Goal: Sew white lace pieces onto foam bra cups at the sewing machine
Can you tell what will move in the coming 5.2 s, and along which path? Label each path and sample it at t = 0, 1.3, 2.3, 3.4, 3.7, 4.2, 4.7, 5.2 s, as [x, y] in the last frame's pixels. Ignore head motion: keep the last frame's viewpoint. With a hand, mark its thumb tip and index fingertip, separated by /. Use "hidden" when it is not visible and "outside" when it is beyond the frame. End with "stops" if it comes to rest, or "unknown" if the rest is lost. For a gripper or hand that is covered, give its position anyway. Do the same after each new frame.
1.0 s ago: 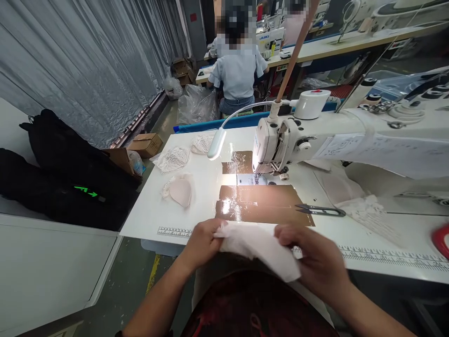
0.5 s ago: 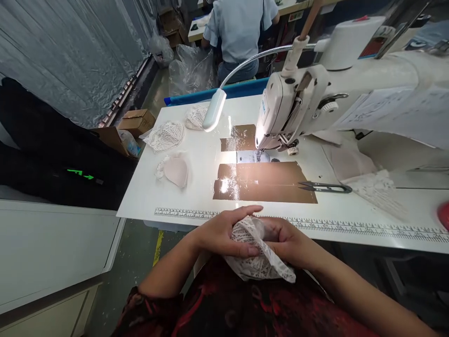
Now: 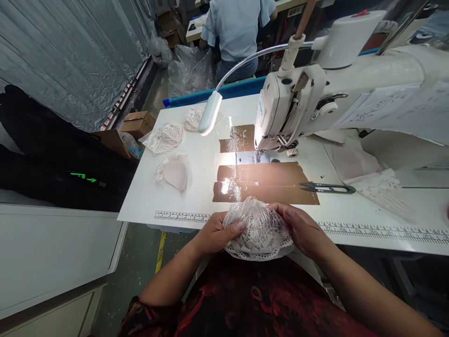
white lace piece with foam bra cup: [257, 230] [246, 229] [260, 230] [238, 168] [244, 173] [242, 164] [240, 157] [223, 167]
left hand: [246, 224]/[248, 231] [248, 237]/[247, 222] [261, 230]/[256, 219] [265, 181]/[258, 188] [256, 174]/[260, 171] [254, 166]/[260, 162] [251, 164]/[256, 155] [236, 181]/[230, 154]
right hand: [272, 212]/[257, 214] [250, 224]/[252, 231] [262, 213]/[268, 222] [269, 176]/[262, 181] [270, 176]/[261, 177] [271, 171]/[259, 168] [270, 172]/[258, 168] [269, 169]/[259, 164]

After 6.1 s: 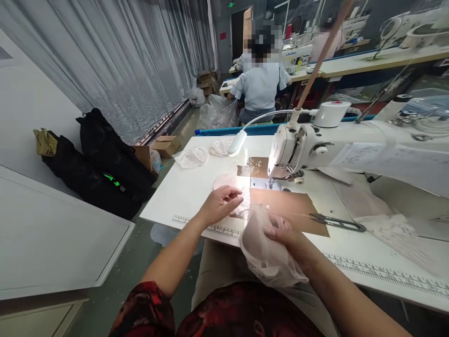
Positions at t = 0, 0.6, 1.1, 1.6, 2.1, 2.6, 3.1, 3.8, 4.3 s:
white lace piece with foam bra cup: [230, 192] [261, 240] [275, 257] [264, 245] [260, 234] [269, 234] [261, 240] [264, 243] [256, 222]
sheer pale pink cup lining: [268, 251] [261, 245] hidden hidden hidden hidden hidden hidden hidden
left hand: [243, 203]/[242, 201] [255, 252]/[263, 217] [260, 261]/[262, 212] [239, 242]/[239, 235] [231, 208]/[252, 210] [242, 234]/[241, 213] [258, 235]/[262, 227] [264, 226]/[267, 228] [242, 193]/[236, 201]
right hand: [267, 225]/[251, 213] [273, 247]/[270, 246] [263, 247]/[264, 248] [274, 235]/[281, 227] [272, 225]/[276, 232] [269, 222]/[270, 223] [261, 221]/[264, 231] [266, 220]/[268, 228] [284, 207]/[280, 212]

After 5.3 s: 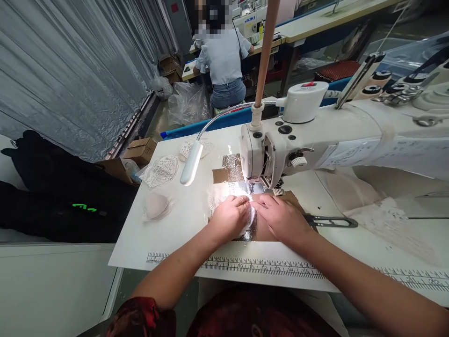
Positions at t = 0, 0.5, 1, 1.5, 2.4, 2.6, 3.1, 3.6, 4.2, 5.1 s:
white lace piece with foam bra cup: [233, 202] [234, 190] [229, 186] [230, 199] [246, 232] [246, 230] [239, 221] [240, 214] [239, 215] [235, 206]
left hand: [251, 210]/[253, 208] [250, 199]/[253, 196] [246, 196]/[251, 189] [237, 217]/[245, 211] [251, 217]/[253, 201] [249, 214]/[252, 198] [238, 208]/[251, 198] [246, 211]/[243, 215] [241, 213]/[242, 212] [245, 225]/[259, 218]
right hand: [264, 209]/[255, 206] [270, 204]/[255, 198] [271, 204]/[254, 198] [266, 204]/[255, 198] [265, 207]/[254, 203] [266, 205]/[255, 201] [266, 204]/[256, 203] [270, 206]/[259, 204] [272, 222]/[260, 223] [273, 220]/[265, 222]

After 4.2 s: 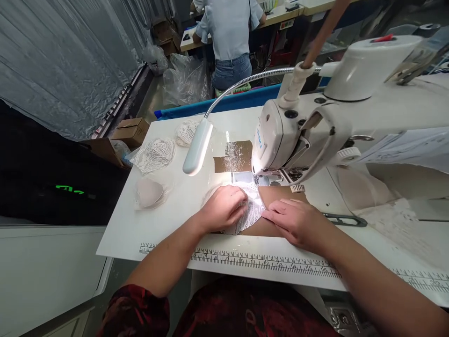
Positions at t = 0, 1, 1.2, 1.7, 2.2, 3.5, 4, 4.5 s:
white lace piece with foam bra cup: [242, 208] [238, 199] [238, 198] [244, 209] [246, 212] [242, 202] [236, 182] [233, 180]
left hand: [245, 206]/[246, 206] [248, 219]/[263, 213] [248, 218]/[263, 213] [249, 202]/[255, 190] [251, 204]/[258, 193] [243, 199]/[255, 186] [245, 193]/[254, 184] [251, 197]/[257, 190]
right hand: [277, 218]/[263, 217] [279, 216]/[270, 217] [277, 215]/[268, 216] [281, 216]/[273, 220] [280, 215]/[271, 219] [272, 207]/[265, 209] [270, 203]/[260, 196] [274, 200]/[261, 196]

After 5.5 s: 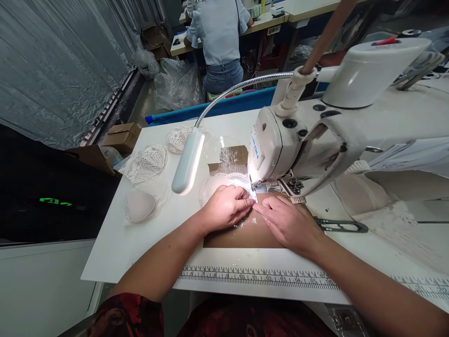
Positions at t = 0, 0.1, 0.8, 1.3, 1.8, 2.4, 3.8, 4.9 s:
white lace piece with foam bra cup: [227, 189] [227, 189] [227, 187] [227, 184] [222, 178] [242, 228] [237, 210] [238, 200]
left hand: [252, 208]/[254, 202] [253, 208]/[254, 202] [251, 209]/[256, 201] [247, 199]/[253, 191] [245, 196]/[249, 184] [254, 211]/[252, 195] [237, 204]/[246, 193] [248, 213]/[255, 198]
right hand: [268, 214]/[256, 209] [268, 215]/[255, 209] [271, 209]/[258, 203] [273, 205]/[255, 194] [271, 205]/[256, 197] [266, 212]/[257, 212] [261, 219]/[254, 215] [265, 205]/[257, 201]

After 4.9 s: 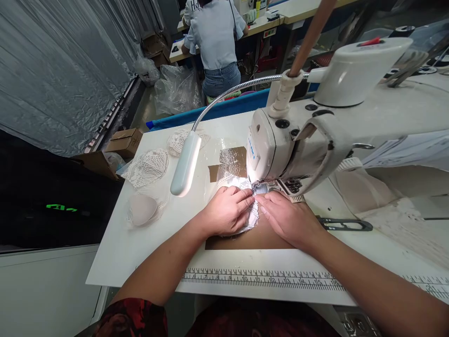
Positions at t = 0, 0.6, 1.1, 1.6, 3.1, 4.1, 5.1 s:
white lace piece with foam bra cup: [239, 201] [235, 189] [232, 185] [231, 184] [233, 185] [233, 186] [236, 192]
left hand: [249, 214]/[256, 199] [247, 206]/[256, 197] [247, 204]/[252, 192] [249, 214]/[254, 202] [247, 213]/[254, 204] [248, 211]/[251, 205] [248, 213]/[241, 212]
right hand: [265, 205]/[258, 201] [266, 206]/[257, 203] [266, 204]/[255, 196] [268, 206]/[254, 201] [271, 207]/[254, 201] [270, 209]/[253, 203] [265, 214]/[258, 213]

